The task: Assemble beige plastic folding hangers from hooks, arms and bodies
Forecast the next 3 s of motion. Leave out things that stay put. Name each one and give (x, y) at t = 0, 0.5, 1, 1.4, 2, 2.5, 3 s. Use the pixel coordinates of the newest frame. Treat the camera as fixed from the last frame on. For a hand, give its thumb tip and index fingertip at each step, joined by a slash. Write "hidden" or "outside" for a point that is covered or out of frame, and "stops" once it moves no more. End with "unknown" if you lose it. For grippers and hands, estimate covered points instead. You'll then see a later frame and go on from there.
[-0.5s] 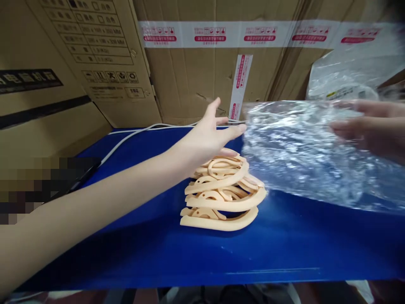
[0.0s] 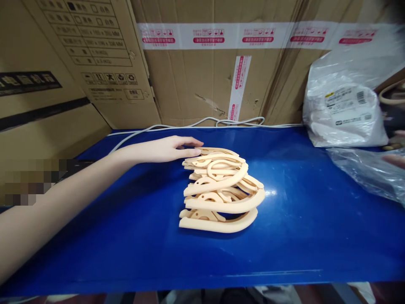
beige hanger arm: (218, 151) (219, 153) (233, 129) (240, 109) (244, 79) (234, 109) (242, 129)
beige hanger arm: hidden hidden hidden (286, 130) (208, 116) (206, 122) (219, 122)
beige hanger hook: hidden hidden hidden (265, 122) (222, 106) (218, 116) hidden
beige hanger end clip: hidden hidden (220, 127) (205, 115) hidden hidden hidden
left hand: (200, 152)/(203, 145) (197, 156)/(201, 157) (217, 105)/(219, 116) (213, 89)/(210, 105) (204, 98)/(214, 121) (223, 117)/(230, 112) (227, 97)/(222, 115)

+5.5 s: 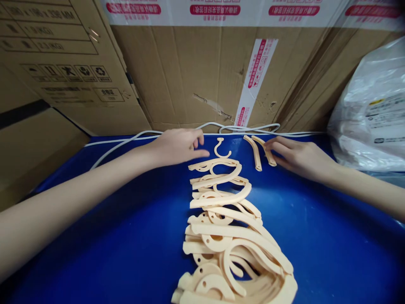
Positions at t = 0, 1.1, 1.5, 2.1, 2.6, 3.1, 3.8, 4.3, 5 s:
beige hanger arm: (218, 162) (251, 110) (265, 130) (250, 105) (249, 127) (274, 149) (265, 152) stops
beige hanger arm: (218, 179) (262, 178) (286, 176) (207, 135) (215, 140) (202, 142) (253, 130) (264, 122) (279, 122)
beige hanger hook: (220, 169) (255, 158) (369, 134) (226, 131) (229, 140) (229, 136) (228, 130) (226, 142) (227, 154)
beige hanger end clip: (201, 167) (219, 134) (200, 146) hidden hidden hidden hidden hidden hidden
beige hanger end clip: hidden hidden hidden hidden hidden hidden (246, 155) (324, 172) (293, 189)
left hand: (207, 153)/(199, 146) (234, 93)/(227, 121) (206, 127)/(197, 138) (233, 130)/(240, 132) (228, 150)/(238, 143) (225, 123)/(218, 137) (238, 99)/(232, 123) (231, 114)/(222, 135) (234, 130)/(223, 143)
right hand: (269, 155)/(266, 154) (246, 112)/(242, 114) (249, 113)/(246, 127) (265, 112)/(273, 107) (252, 129)/(251, 139) (264, 140)/(272, 149) (242, 114)/(241, 131) (249, 122)/(250, 124) (278, 102)/(271, 102)

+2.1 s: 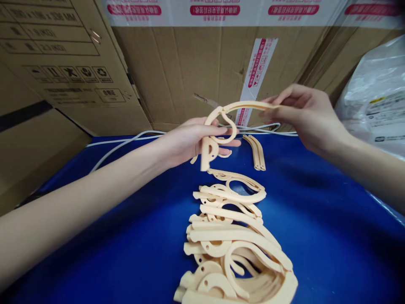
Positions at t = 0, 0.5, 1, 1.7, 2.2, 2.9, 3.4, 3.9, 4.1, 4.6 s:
beige hanger arm: (250, 105) (249, 127) (274, 148) (265, 152) stops
beige hanger arm: (208, 135) (216, 139) (203, 141) (252, 130) (264, 121) (279, 121) (251, 131) (267, 134) (277, 121) (271, 150)
beige hanger hook: (226, 131) (230, 139) (229, 136) (229, 130) (226, 141) (228, 153) stops
beige hanger end clip: hidden hidden hidden (246, 154) (324, 170) (293, 188) (211, 152) (206, 142) (194, 145) (192, 150)
left hand: (233, 129)/(240, 131) (228, 149)/(239, 142) (225, 122)/(218, 136) (238, 99)/(232, 123) (231, 114)/(222, 134) (234, 129)/(223, 142) (233, 125)/(233, 138) (217, 121)/(219, 133) (202, 127)/(202, 134) (203, 136)/(198, 133)
right hand: (265, 111)/(273, 106) (252, 128)/(251, 138) (264, 140)/(272, 148) (242, 114)/(241, 130) (249, 121)/(250, 123) (277, 101)/(271, 101) (252, 133)/(254, 131) (254, 121)/(252, 132) (273, 122)/(273, 122) (278, 158)/(272, 158)

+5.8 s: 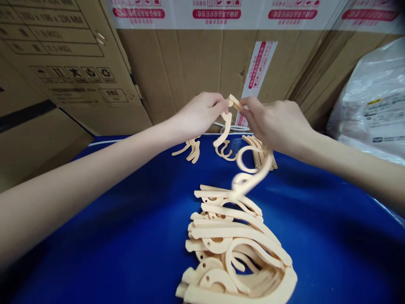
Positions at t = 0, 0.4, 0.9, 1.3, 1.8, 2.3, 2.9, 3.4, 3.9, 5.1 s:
beige hanger arm: (250, 118) (276, 120) (279, 131) (277, 114) (241, 126) (248, 125) (281, 151) (271, 150) hidden (269, 151)
beige hanger arm: (254, 180) (281, 163) (282, 175) (240, 157) (202, 147) (212, 141) (205, 146) (206, 152) (244, 151) (285, 121)
beige hanger hook: (247, 158) (367, 116) (367, 137) (350, 155) (220, 147) (230, 143) hidden hidden (226, 144) (232, 145)
beige hanger end clip: (224, 128) (182, 141) (181, 148) (185, 150) stops
beige hanger end clip: hidden hidden hidden hidden hidden hidden hidden hidden (232, 167) (345, 178)
left hand: (225, 104)/(226, 119) (187, 128)/(182, 138) (188, 137)/(181, 143) (204, 119)/(205, 138) (228, 153)/(235, 135) (234, 157)/(247, 148) (233, 123)/(219, 147) (235, 130)/(221, 152) (231, 124)/(235, 136) (229, 139)/(227, 151)
right hand: (244, 117)/(241, 109) (263, 101)/(250, 109) (267, 113)/(251, 114) (278, 103)/(275, 101) (247, 135)/(248, 127) (250, 132)/(249, 132) (271, 140)/(281, 144) (266, 137)/(273, 143) (240, 139)/(240, 154) (274, 108)/(260, 114)

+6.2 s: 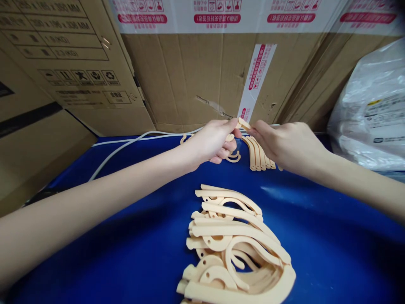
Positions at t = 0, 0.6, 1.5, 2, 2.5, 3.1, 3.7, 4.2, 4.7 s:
beige hanger arm: (256, 135) (285, 128) (278, 141) (272, 151) stops
beige hanger arm: (236, 210) (236, 210) (236, 210) (234, 213) (250, 138) (288, 132) (276, 102) (251, 123) (290, 146)
beige hanger arm: hidden hidden hidden hidden (290, 212) (322, 188) (215, 139) (212, 139) (202, 151)
beige hanger hook: hidden hidden hidden hidden (249, 184) (369, 111) (247, 136) (233, 140) hidden
beige hanger end clip: (230, 135) (195, 142) (194, 143) (194, 143) hidden hidden hidden hidden hidden
beige hanger end clip: hidden hidden hidden hidden (229, 135) (207, 135) hidden hidden hidden
beige hanger end clip: hidden hidden hidden hidden (274, 229) (343, 216) hidden hidden hidden
left hand: (242, 121)/(240, 138) (196, 132)/(196, 136) (211, 191)/(211, 190) (226, 174)/(223, 176) (237, 126)/(232, 143) (216, 113)/(207, 131) (232, 119)/(234, 147) (231, 153)/(251, 135) (227, 122)/(218, 142)
right hand: (247, 136)/(254, 142) (281, 134)/(285, 134) (256, 173)/(250, 173) (238, 224)/(238, 226) (254, 138)/(251, 134) (264, 112)/(253, 125) (288, 102)/(296, 97) (258, 129)/(252, 125) (277, 138)/(284, 140)

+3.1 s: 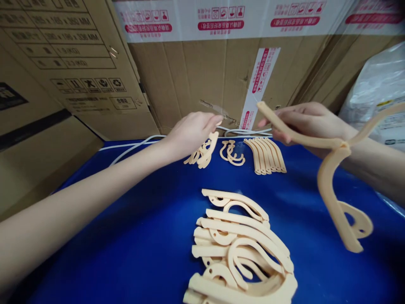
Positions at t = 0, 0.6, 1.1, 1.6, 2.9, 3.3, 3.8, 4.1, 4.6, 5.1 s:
beige hanger arm: (294, 135) (281, 106) (255, 126) (296, 148) (283, 154) stops
beige hanger arm: (332, 194) (219, 142) (216, 143) (206, 155) (271, 125) (275, 131) (290, 130) (296, 129) (269, 125) (273, 146)
beige hanger hook: (383, 117) (253, 141) (238, 145) hidden (232, 154) (232, 158) (227, 152) (223, 157) stops
beige hanger end clip: (356, 224) hidden hidden hidden (295, 149) (358, 185) (359, 190) (336, 207) (218, 152) (229, 125)
left hand: (220, 117)/(212, 135) (237, 124)/(239, 151) (236, 157)/(256, 139) (231, 126)/(222, 145) (245, 120)/(230, 144) (244, 136)/(225, 153) (227, 142)/(221, 156) (234, 141)/(221, 150) (243, 128)/(241, 141) (231, 118)/(230, 133)
right hand: (269, 115)/(258, 129) (294, 105)/(302, 100) (263, 133)/(257, 128) (282, 140)/(290, 142) (271, 130)/(263, 132) (272, 134)/(263, 135) (277, 116)/(264, 122) (290, 114)/(277, 112) (270, 133)/(270, 127) (249, 125)/(255, 144)

